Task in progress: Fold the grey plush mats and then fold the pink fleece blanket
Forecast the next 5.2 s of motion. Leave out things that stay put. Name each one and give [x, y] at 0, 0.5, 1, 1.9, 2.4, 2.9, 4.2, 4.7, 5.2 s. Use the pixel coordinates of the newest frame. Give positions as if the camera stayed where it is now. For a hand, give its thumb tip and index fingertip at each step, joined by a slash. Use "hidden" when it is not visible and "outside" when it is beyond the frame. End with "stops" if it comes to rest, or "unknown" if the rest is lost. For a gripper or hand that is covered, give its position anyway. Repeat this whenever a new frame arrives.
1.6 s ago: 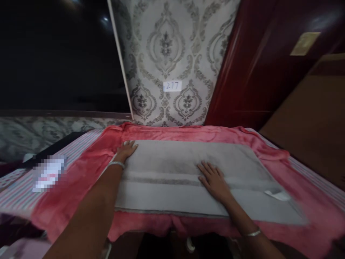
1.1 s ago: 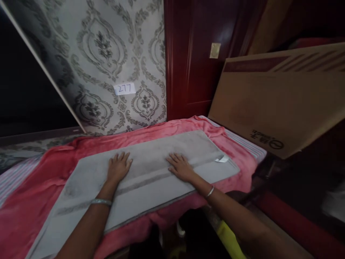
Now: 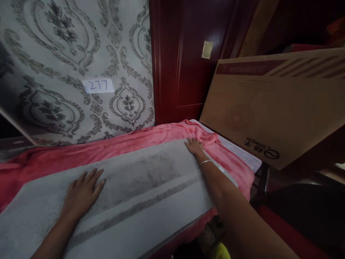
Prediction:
grey plush mat: [135, 194] [135, 196] [131, 210] stops
left hand: [101, 181]/[100, 171] [101, 183]/[100, 172] [102, 183]/[101, 173] [94, 176]/[93, 168] [43, 187]/[47, 179] [83, 194]/[85, 181] [47, 248]/[50, 223] [48, 248]/[56, 220] [96, 252]/[103, 226]
right hand: [185, 142]/[187, 139] [191, 139]/[192, 134] [191, 138]/[192, 133] [172, 149]/[171, 144] unknown

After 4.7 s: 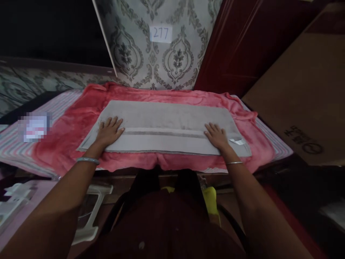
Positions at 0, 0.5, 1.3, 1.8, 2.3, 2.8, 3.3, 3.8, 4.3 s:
left hand: [124, 129]/[125, 121] [145, 139]/[147, 133] [158, 147]/[164, 147] [164, 144]/[163, 146] [173, 140]/[175, 131] [174, 139]/[175, 130] [122, 140]/[114, 132] [134, 130]/[129, 121] [125, 117]/[123, 111]
right hand: [204, 132]/[204, 126] [197, 148]/[194, 140] [191, 150]/[185, 147] [188, 144]/[184, 144] [197, 138]/[201, 129] [221, 136]/[224, 130] [223, 141]/[224, 135] unknown

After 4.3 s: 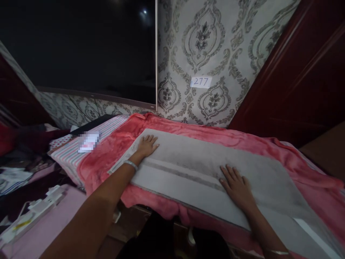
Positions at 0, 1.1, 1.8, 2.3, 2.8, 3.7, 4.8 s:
grey plush mat: [202, 173] hidden [242, 190] [235, 181] [241, 183] [235, 182] [232, 180]

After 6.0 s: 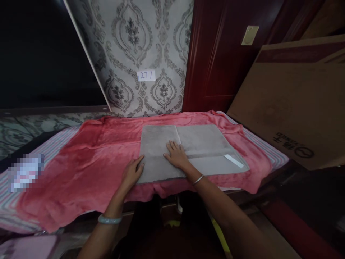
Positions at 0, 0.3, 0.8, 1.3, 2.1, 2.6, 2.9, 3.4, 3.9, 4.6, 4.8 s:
left hand: [142, 164]/[143, 156] [153, 149]/[150, 140] [158, 152]/[155, 142] [158, 150]/[155, 142] [153, 133]/[152, 129] [153, 135]/[154, 131] [153, 134]/[153, 131] [151, 134]/[151, 131] [156, 135]/[153, 131] [150, 137]/[147, 132] [145, 148]/[144, 141]
right hand: [163, 154]/[166, 144] [164, 154]/[166, 144] [166, 136]/[168, 128] [165, 135]/[167, 130] [164, 135]/[165, 129] [157, 134]/[158, 130] [168, 133]/[171, 128] [170, 133]/[172, 128] [170, 133]/[172, 128] [171, 136]/[171, 131] [178, 149]/[177, 141]

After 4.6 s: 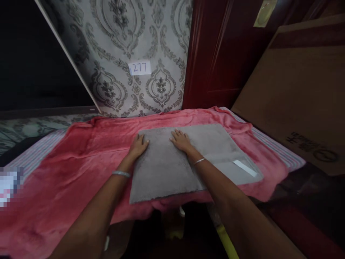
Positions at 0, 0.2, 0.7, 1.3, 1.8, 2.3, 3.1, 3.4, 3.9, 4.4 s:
grey plush mat: [188, 158] [188, 158] [188, 158] [187, 157] [188, 159] [168, 159] [170, 159] [168, 157] [167, 154] [168, 154]
left hand: [148, 141]/[144, 135] [141, 155]/[140, 146] [172, 161]/[171, 147] [186, 166]/[184, 154] [185, 167]/[184, 155] [157, 148]/[163, 145] [166, 142]/[165, 130] [156, 145]/[159, 134] stops
right hand: [170, 139]/[171, 133] [179, 154]/[177, 144] [238, 159]/[237, 148] [244, 157]/[244, 154] [242, 159]/[241, 157] [182, 158]/[177, 151] [173, 183]/[160, 173] [160, 185]/[151, 178] stops

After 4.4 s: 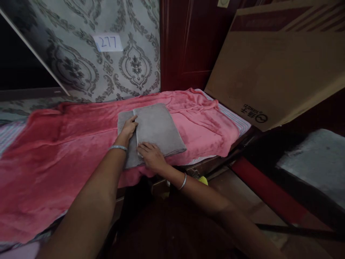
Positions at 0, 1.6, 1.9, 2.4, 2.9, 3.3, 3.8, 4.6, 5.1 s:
right hand: [142, 155]/[135, 150] [141, 157]/[137, 144] [141, 155]/[137, 143] unknown

